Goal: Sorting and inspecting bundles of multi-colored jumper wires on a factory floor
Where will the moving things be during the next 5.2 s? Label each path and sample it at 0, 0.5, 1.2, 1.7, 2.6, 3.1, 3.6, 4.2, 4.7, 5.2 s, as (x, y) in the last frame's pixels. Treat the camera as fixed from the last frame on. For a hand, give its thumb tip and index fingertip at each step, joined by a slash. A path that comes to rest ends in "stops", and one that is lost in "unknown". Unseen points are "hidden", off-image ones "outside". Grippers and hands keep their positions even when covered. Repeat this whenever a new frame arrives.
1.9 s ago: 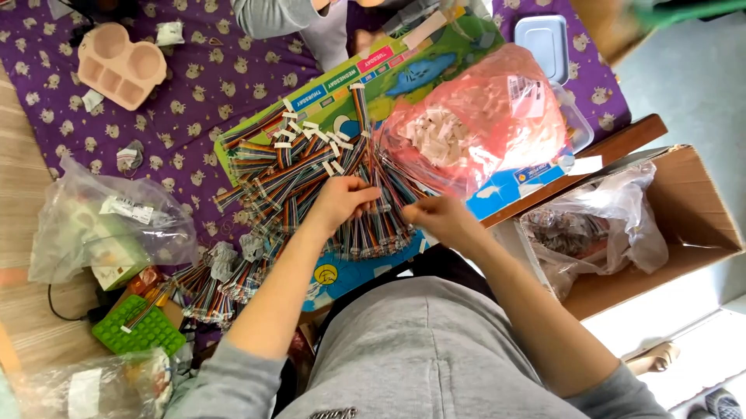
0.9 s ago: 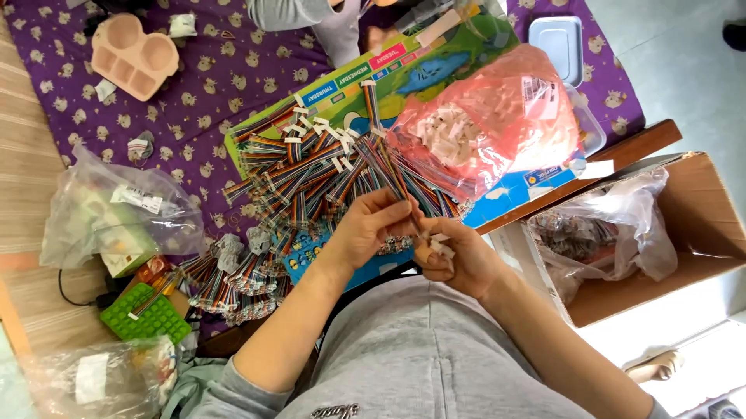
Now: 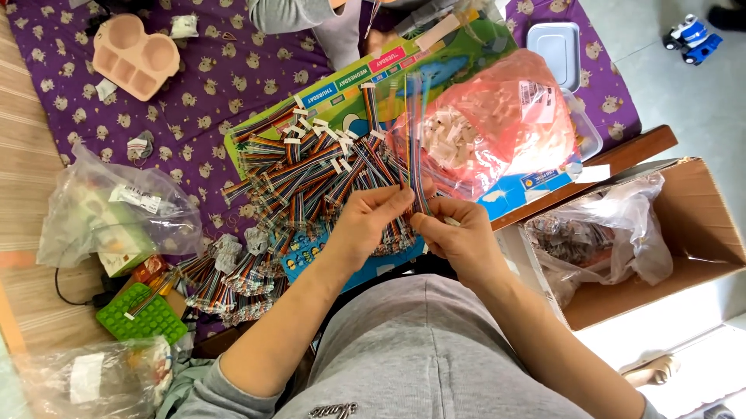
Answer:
multi-colored ribbon wire: (416, 157) (402, 162) (395, 235) (395, 242) (382, 230) (376, 249) (373, 243) (361, 242) (357, 241) (355, 239)
handful of white plastic connectors: (448, 225) (443, 226) (460, 187) (454, 197) (445, 211) (449, 236) (455, 235) (462, 237) (467, 239) (470, 242)
left hand: (417, 190)/(435, 185) (415, 196)/(424, 190) (420, 201)/(427, 200) (420, 214)/(427, 211) (407, 196)/(416, 196) (414, 228)/(419, 226) (415, 225)/(420, 228) (415, 237)/(412, 246) stops
right hand: (415, 220)/(418, 227) (410, 228)/(417, 238) (404, 181)/(400, 183) (416, 175)/(413, 195) (438, 165)/(413, 165) (420, 217)/(409, 199) (424, 212)/(417, 194) (432, 226)/(424, 219) (439, 226)/(429, 214) (434, 231)/(424, 219)

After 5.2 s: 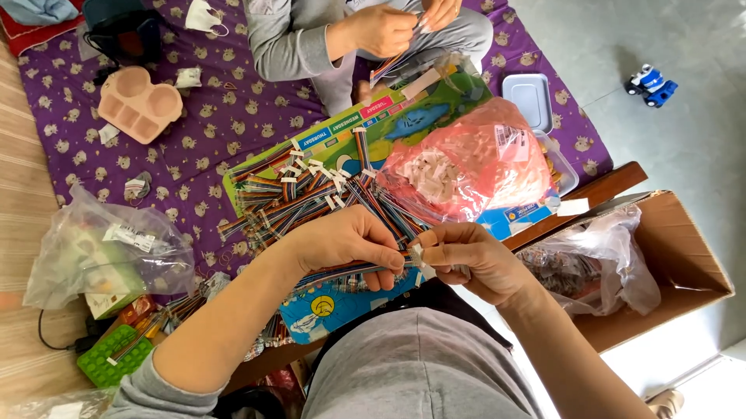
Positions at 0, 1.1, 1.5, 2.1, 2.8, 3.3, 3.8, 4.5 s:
multi-colored ribbon wire: (350, 269) (347, 276) (346, 277) (346, 274) (347, 277) (355, 286) (347, 286) (356, 289)
handful of white plastic connectors: (459, 270) (458, 279) (458, 277) (456, 273) (454, 262) stops
right hand: (424, 260)/(414, 248) (423, 263)/(418, 254) (422, 260)/(417, 257) (423, 257)/(414, 249) (421, 258)/(415, 254) (414, 253)/(415, 249) (413, 264)/(414, 266) (422, 265)/(419, 264)

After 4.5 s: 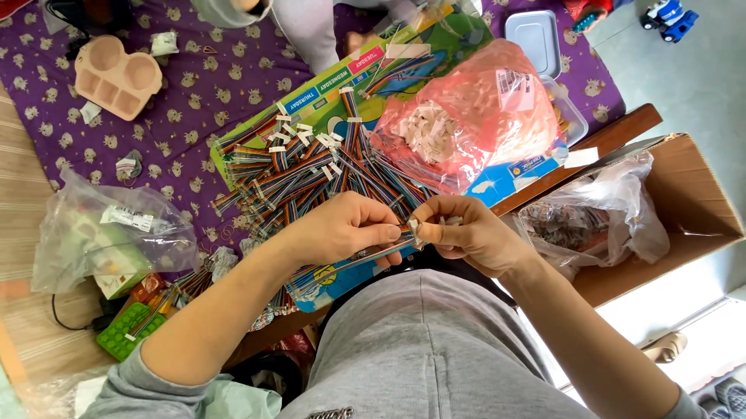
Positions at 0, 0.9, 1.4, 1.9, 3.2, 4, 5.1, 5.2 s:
multi-colored ribbon wire: (352, 260) (369, 253) (374, 246) (376, 252) (273, 167) stops
multi-colored ribbon wire: hidden hidden hidden hidden hidden (398, 196) (396, 154) (403, 152)
left hand: (398, 233)/(403, 253) (391, 236)/(395, 254) (393, 234)/(391, 253) (394, 235)/(402, 252) (331, 176)/(329, 156) (354, 182)/(353, 159) (408, 212)/(423, 196) (408, 212)/(420, 200)
right hand: (419, 231)/(416, 230) (414, 230)/(414, 230) (414, 231)/(413, 232) (403, 229)/(406, 227) (429, 214)/(439, 215) (420, 193)/(420, 203) (405, 219)/(405, 235) (404, 218)/(406, 236)

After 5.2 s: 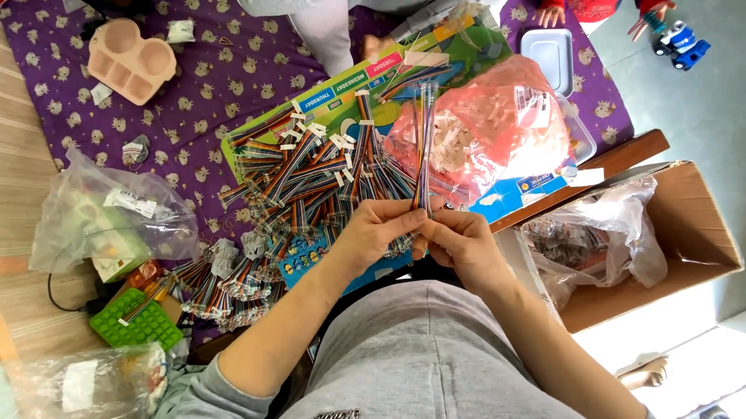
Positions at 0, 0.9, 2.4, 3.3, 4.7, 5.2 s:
multi-colored ribbon wire: (423, 157) (391, 179) (399, 251) stops
left hand: (423, 217)/(435, 206) (397, 165)/(405, 159) (435, 221)/(437, 231) (434, 217)/(436, 227) (430, 211)/(431, 224) (428, 222)/(434, 227)
right hand: (419, 223)/(420, 241) (422, 233)/(422, 248) (417, 211)/(416, 197) (433, 196)/(428, 197) (425, 200)/(430, 214) (423, 203)/(421, 209)

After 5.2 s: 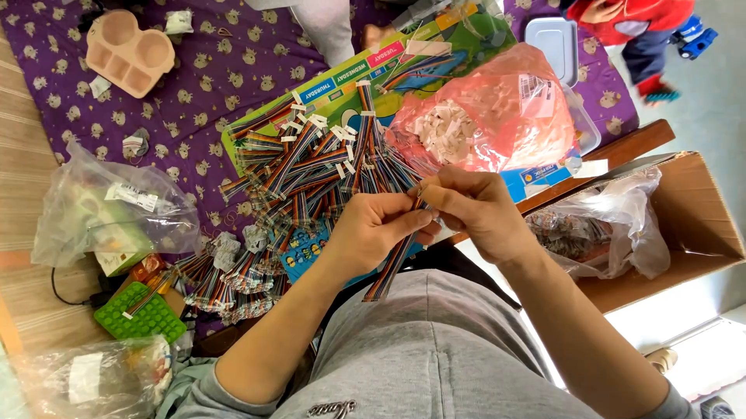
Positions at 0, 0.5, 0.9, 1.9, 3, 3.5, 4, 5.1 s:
multi-colored ribbon wire: (396, 250) (394, 252) (389, 248) (411, 229) (418, 222) (412, 221) (411, 242) (392, 189)
left hand: (427, 217)/(433, 222) (423, 220)/(432, 217) (420, 216)/(426, 213) (407, 235)/(429, 223) (403, 247)/(417, 240) (410, 222)/(415, 223) (430, 220)/(444, 224) (381, 137)/(392, 132)
right hand: (421, 198)/(419, 204) (419, 188)/(415, 209) (427, 183)/(430, 211) (437, 160)/(438, 177) (447, 151)/(452, 172) (438, 152)/(445, 175) (425, 164)/(423, 180) (416, 249)/(427, 266)

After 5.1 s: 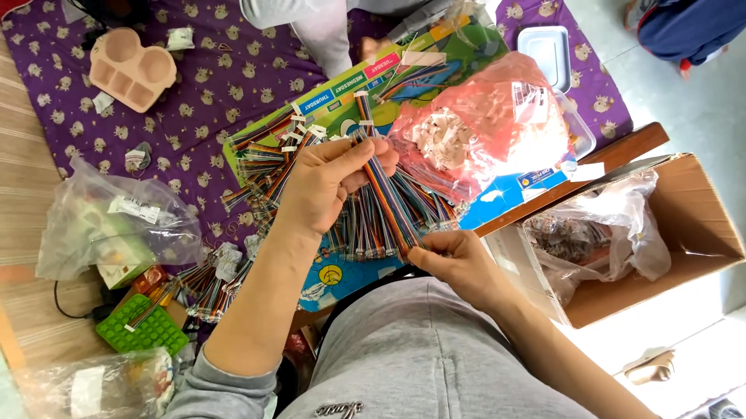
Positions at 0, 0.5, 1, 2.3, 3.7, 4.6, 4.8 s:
multi-colored ribbon wire: (386, 196) (400, 250) (391, 257) (384, 261) (369, 248) (362, 260) (363, 262)
left hand: (372, 145)/(384, 140) (428, 217)/(423, 231) (422, 224)/(429, 226) (407, 223)/(412, 221) (394, 214)/(403, 219) (409, 252)/(414, 257) (410, 254)/(413, 258)
right hand: (411, 255)/(423, 271) (408, 187)/(404, 194) (418, 196)/(419, 213) (418, 195)/(414, 222) (433, 206)/(406, 189) (412, 235)/(405, 221) (414, 237)/(409, 228)

